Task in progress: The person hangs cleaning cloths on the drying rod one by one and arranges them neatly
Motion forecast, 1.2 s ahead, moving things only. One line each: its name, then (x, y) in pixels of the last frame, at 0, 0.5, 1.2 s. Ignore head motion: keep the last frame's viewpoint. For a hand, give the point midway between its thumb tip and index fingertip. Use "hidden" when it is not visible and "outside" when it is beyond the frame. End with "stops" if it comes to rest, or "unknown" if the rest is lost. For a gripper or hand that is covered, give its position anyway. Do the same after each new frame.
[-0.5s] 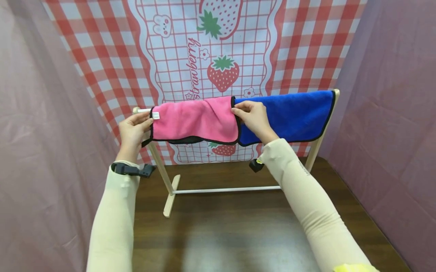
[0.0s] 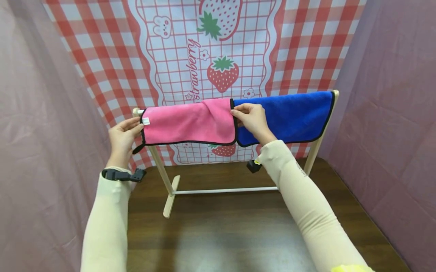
left hand: (147, 121) (142, 130) (145, 133)

